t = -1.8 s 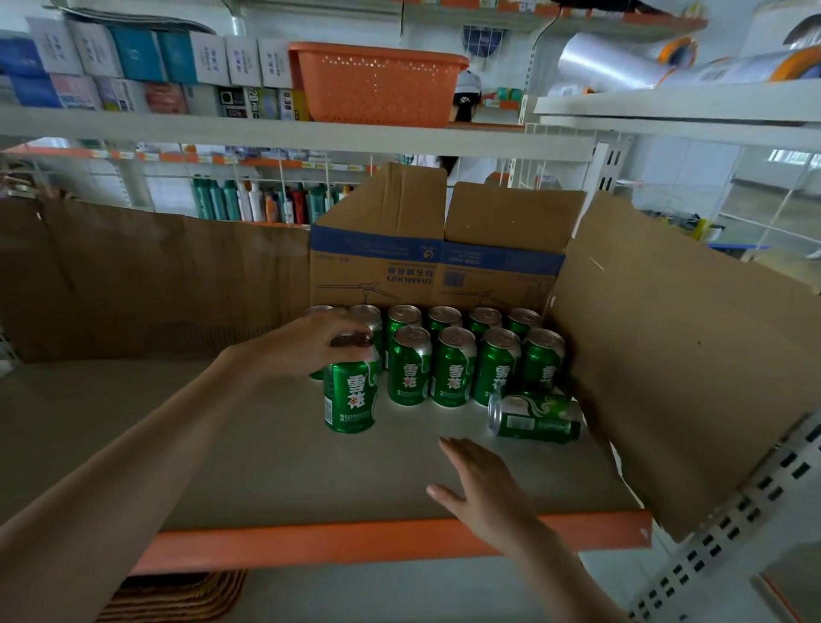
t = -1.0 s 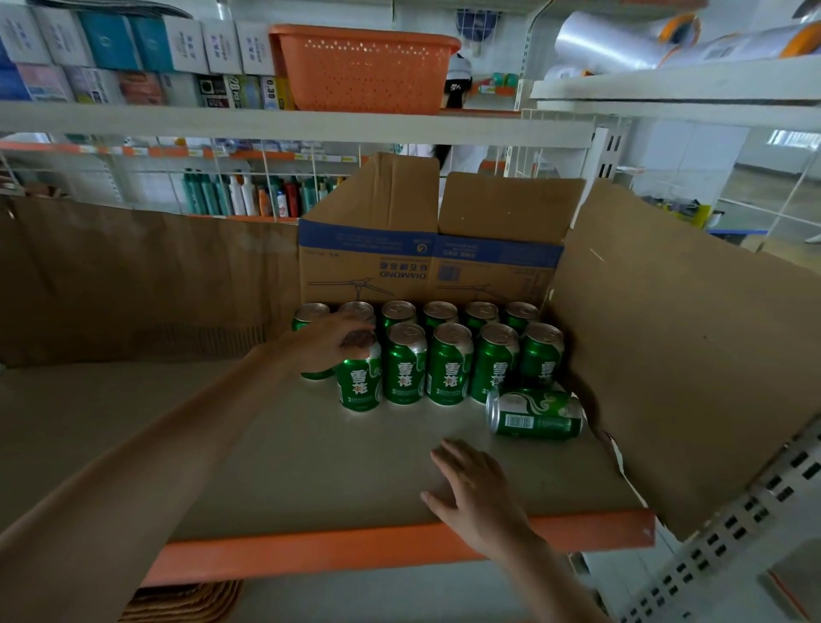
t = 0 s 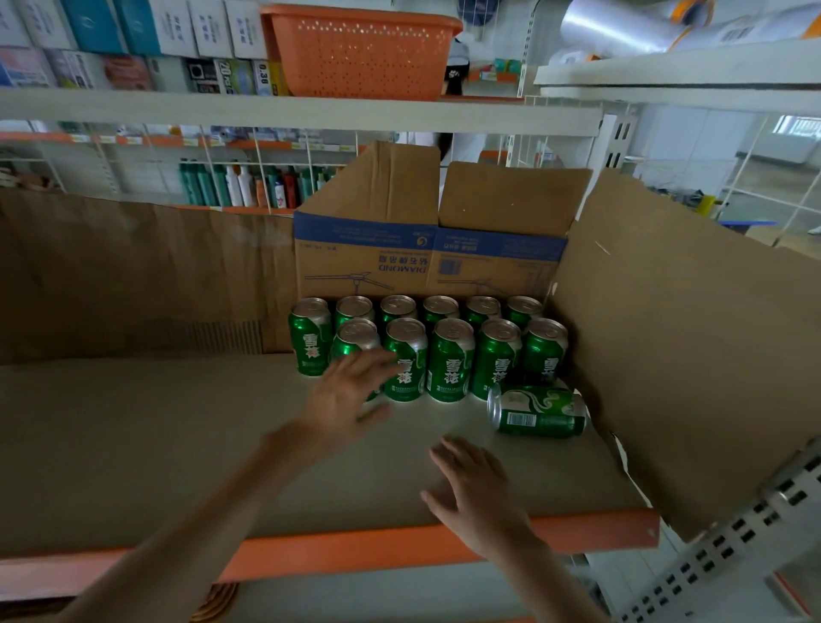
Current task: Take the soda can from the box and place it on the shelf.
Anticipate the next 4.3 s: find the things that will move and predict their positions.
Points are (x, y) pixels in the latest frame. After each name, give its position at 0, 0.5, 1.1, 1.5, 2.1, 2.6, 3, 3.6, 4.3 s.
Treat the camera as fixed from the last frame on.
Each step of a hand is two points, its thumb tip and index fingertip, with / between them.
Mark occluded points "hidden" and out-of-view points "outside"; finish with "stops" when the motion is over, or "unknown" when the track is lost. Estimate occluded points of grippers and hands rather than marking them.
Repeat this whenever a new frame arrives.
green soda can: (538, 411) (538, 411) (528, 409) (510, 414) (434, 440) (434, 437) (435, 443) (426, 442) (437, 438)
left hand: (392, 408)/(404, 369) (394, 479)/(374, 414) (389, 482)/(381, 425) (391, 478)/(392, 428) (442, 450)/(427, 409) (416, 444)/(407, 406) (429, 466)/(416, 416) (431, 460)/(425, 420) (453, 477)/(433, 421)
right hand: (420, 496)/(428, 467) (455, 456)/(464, 414) (504, 435)/(515, 370) (491, 441)/(497, 372) (428, 484)/(424, 404) (450, 450)/(464, 373) (453, 436)/(459, 382) (447, 428)/(449, 371) (436, 418)/(446, 382)

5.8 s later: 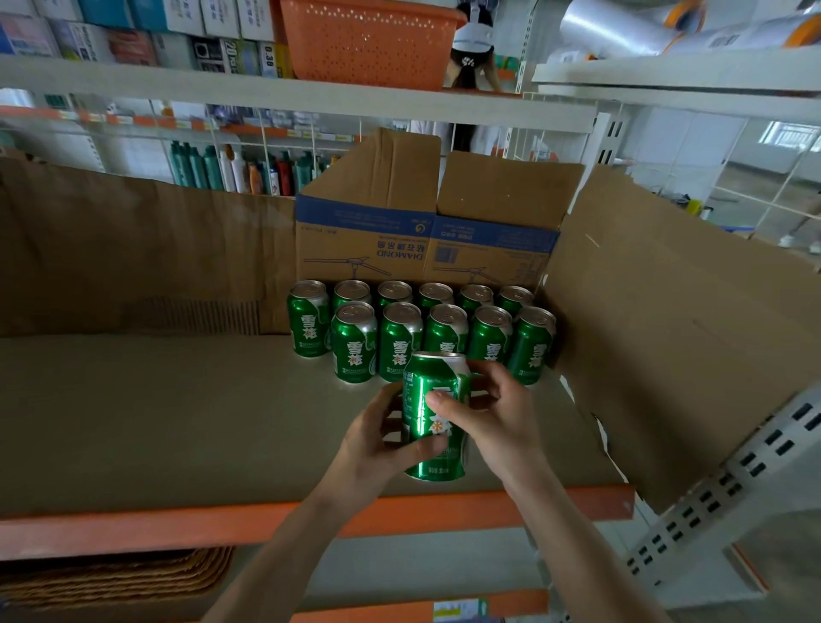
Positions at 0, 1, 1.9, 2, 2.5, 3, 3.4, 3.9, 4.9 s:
green soda can: (436, 416) (313, 380) (305, 353) (306, 352) (307, 344) stops
left hand: (449, 443)/(432, 384) (325, 418)/(306, 354) (311, 382)/(301, 325) (312, 381)/(303, 325) (313, 369)/(299, 318) (305, 392)/(279, 356) (308, 435)/(289, 398) (325, 451)/(313, 416) outside
right hand: (428, 401)/(445, 368) (448, 437)/(460, 412) (436, 462)/(458, 407) (441, 460)/(459, 407) (439, 461)/(458, 408) (443, 459)/(457, 411) (440, 457)/(459, 413) (447, 464)/(465, 422) outside

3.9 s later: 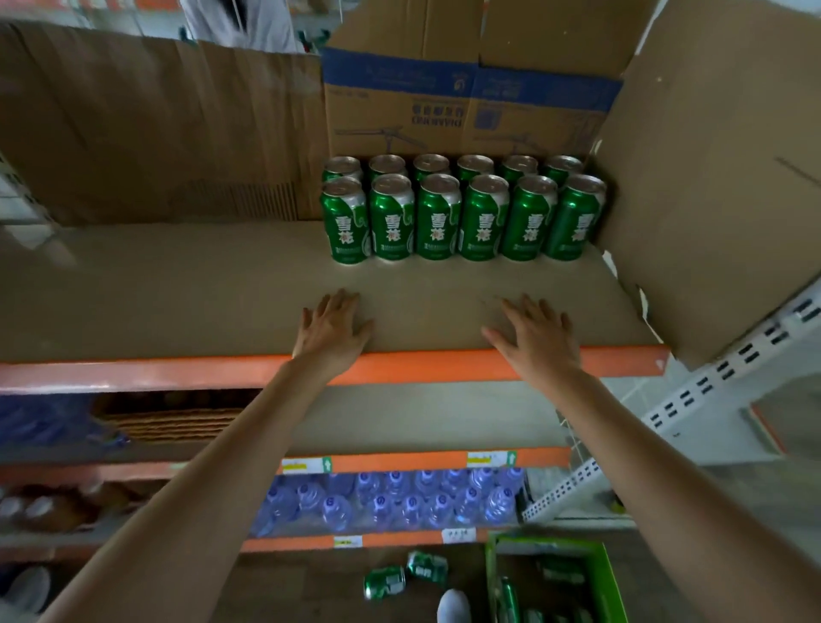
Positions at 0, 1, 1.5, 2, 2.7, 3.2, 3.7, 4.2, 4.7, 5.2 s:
left hand: (370, 317)/(356, 289) (536, 539)/(554, 477) outside outside outside (519, 621)/(542, 610) (498, 616)/(519, 607) (494, 611)/(515, 607) (495, 609)/(518, 606) (501, 615)/(526, 612)
right hand: (485, 327)/(502, 293) outside/(684, 580) outside outside outside outside outside outside outside outside

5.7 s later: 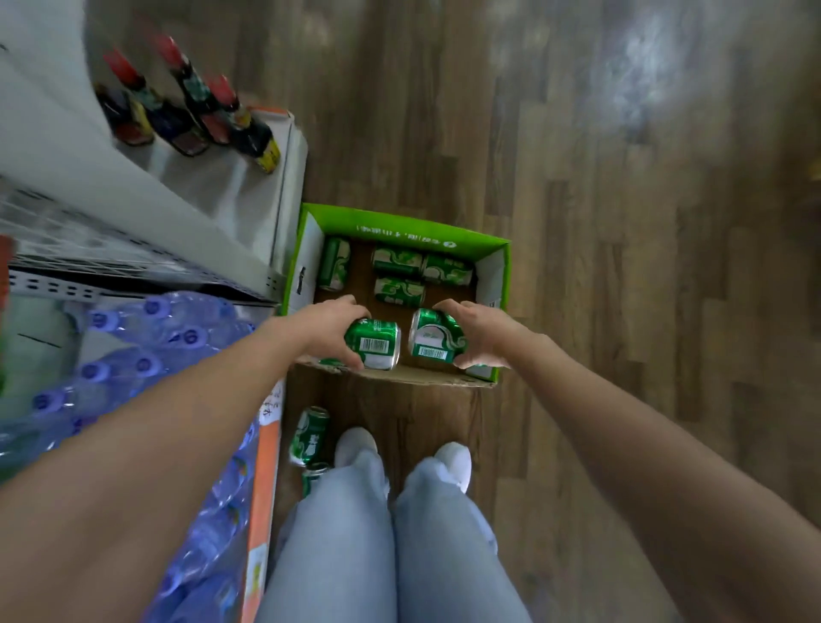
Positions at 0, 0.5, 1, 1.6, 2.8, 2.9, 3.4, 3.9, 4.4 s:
green soda can: (363, 343) (326, 366) (204, 461) hidden hidden hidden hidden hidden hidden
green soda can: (445, 338) (477, 380) (494, 501) hidden hidden hidden hidden hidden hidden
left hand: (369, 368)/(369, 310) (336, 409)/(340, 304) (218, 538)/(233, 342) unknown
right hand: (453, 364)/(436, 301) (491, 418)/(450, 308) (520, 532)/(416, 321) unknown

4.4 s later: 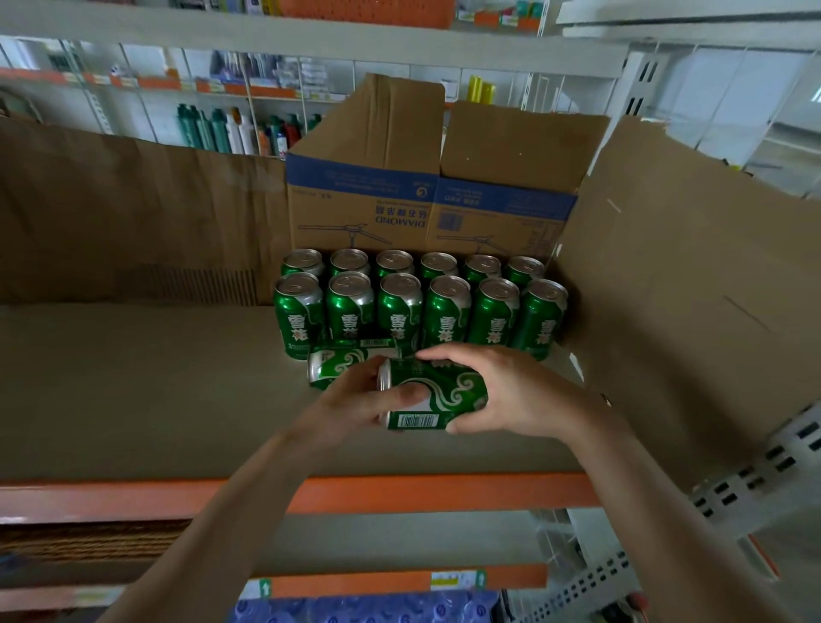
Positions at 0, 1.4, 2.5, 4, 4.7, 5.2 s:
green soda can: (434, 394) (429, 417) (441, 405) (498, 386) (551, 373) (555, 353)
left hand: (437, 405)/(430, 370) (433, 441)/(431, 395) (449, 451)/(446, 404) (496, 451)/(482, 393) (448, 451)/(447, 390) (447, 447)/(446, 390)
right hand: (443, 428)/(412, 348) (453, 423)/(454, 335) (452, 379)/(444, 348) (475, 398)/(500, 350) (529, 391)/(560, 355) (533, 369)/(565, 332)

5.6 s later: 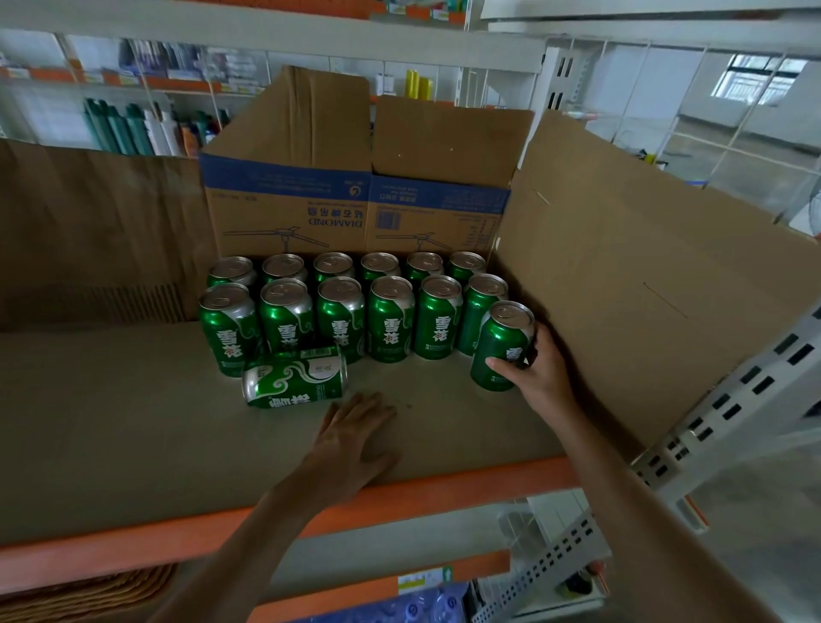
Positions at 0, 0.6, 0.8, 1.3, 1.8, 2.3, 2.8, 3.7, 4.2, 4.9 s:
green soda can: (295, 378) (295, 378) (295, 378) (295, 378) (297, 376) (316, 389) (367, 414) (368, 398) (375, 412) (375, 410)
left hand: (398, 453)/(396, 395) (394, 454)/(396, 396) (391, 454)/(395, 398) (318, 407)/(316, 363) (292, 418)/(290, 352) (316, 418)/(313, 353) (356, 434)/(376, 364) (362, 391)/(345, 352) (375, 396)/(360, 346) (373, 359)/(383, 340)
right hand: (489, 365)/(510, 323) (491, 402)/(522, 361) (448, 428)/(455, 402) (432, 455)/(433, 433) (428, 455)/(430, 439) (409, 434)/(420, 387) (375, 439)/(389, 385) (381, 446)/(398, 390) (367, 451)/(388, 393) (377, 440)/(383, 398)

